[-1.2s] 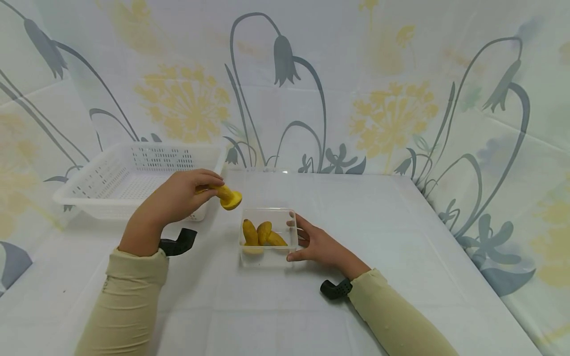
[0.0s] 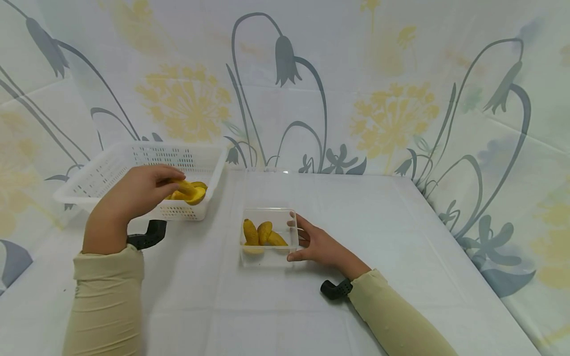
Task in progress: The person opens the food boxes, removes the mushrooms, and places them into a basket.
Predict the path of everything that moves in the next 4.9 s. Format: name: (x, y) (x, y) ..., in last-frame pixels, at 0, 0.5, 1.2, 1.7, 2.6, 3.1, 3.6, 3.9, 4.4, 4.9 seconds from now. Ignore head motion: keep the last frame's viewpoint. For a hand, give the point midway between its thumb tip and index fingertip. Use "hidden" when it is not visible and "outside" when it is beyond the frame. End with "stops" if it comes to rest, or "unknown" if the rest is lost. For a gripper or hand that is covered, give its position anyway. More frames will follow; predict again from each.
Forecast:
bright yellow mushroom: (191, 191) (182, 190) (175, 189) (161, 184) (177, 180) (186, 183) stops
left hand: (186, 183) (179, 183) (171, 182) (160, 178) (176, 178) (187, 186) (190, 184) (198, 184) (216, 189) (229, 198)

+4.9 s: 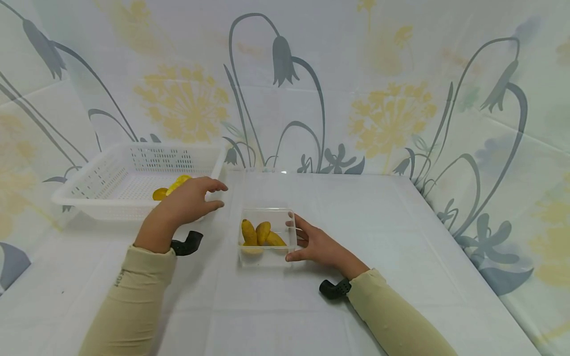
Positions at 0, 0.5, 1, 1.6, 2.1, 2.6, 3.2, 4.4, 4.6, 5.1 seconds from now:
thick-stemmed yellow mushroom: (250, 237) (250, 237) (250, 237) (250, 237) (250, 237) (251, 238) (252, 238) (247, 224) (243, 216) (224, 196)
left hand: (227, 198) (240, 206) (249, 215) (257, 225) (258, 228) (258, 235) (258, 233) (249, 217) (244, 211) (224, 192)

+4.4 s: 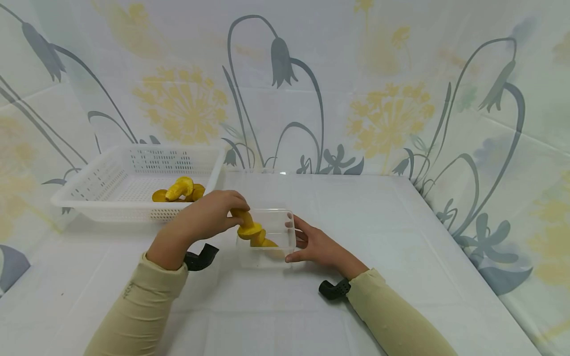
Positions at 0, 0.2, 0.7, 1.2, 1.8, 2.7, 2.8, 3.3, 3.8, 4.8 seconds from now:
thick-stemmed yellow mushroom: (247, 224) (242, 216) (223, 197) (206, 184) (193, 180) (193, 180) (193, 181) (194, 185) (193, 189) (193, 192)
left hand: (248, 218) (243, 212) (223, 193) (203, 181) (192, 177) (192, 181) (192, 181) (195, 186) (199, 187) (220, 189)

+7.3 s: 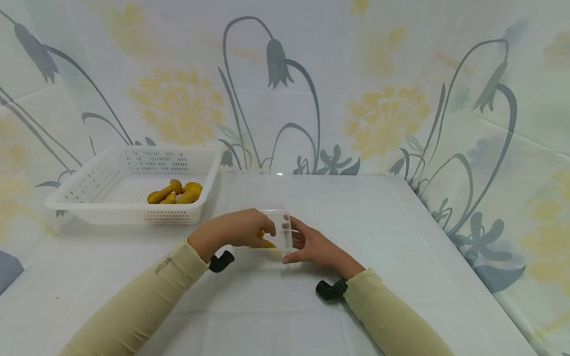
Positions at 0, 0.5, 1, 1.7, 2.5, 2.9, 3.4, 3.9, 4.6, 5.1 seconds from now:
yellow mushroom with tapered stem: (264, 241) (264, 241) (264, 243) (268, 242) (264, 226) (257, 216) (235, 198) (207, 184) (184, 180) (176, 185)
left hand: (273, 243) (272, 244) (268, 245) (266, 244) (261, 228) (254, 218) (233, 202) (207, 188) (185, 185) (175, 189)

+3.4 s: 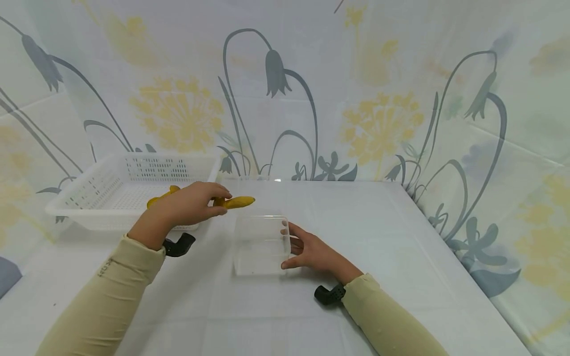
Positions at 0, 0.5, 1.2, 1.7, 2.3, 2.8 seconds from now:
yellow mushroom with tapered stem: (234, 203) (207, 189) (184, 185) (176, 190) (174, 192) (170, 194)
left hand: (232, 206) (206, 193) (185, 190) (175, 194) (172, 197) (170, 195)

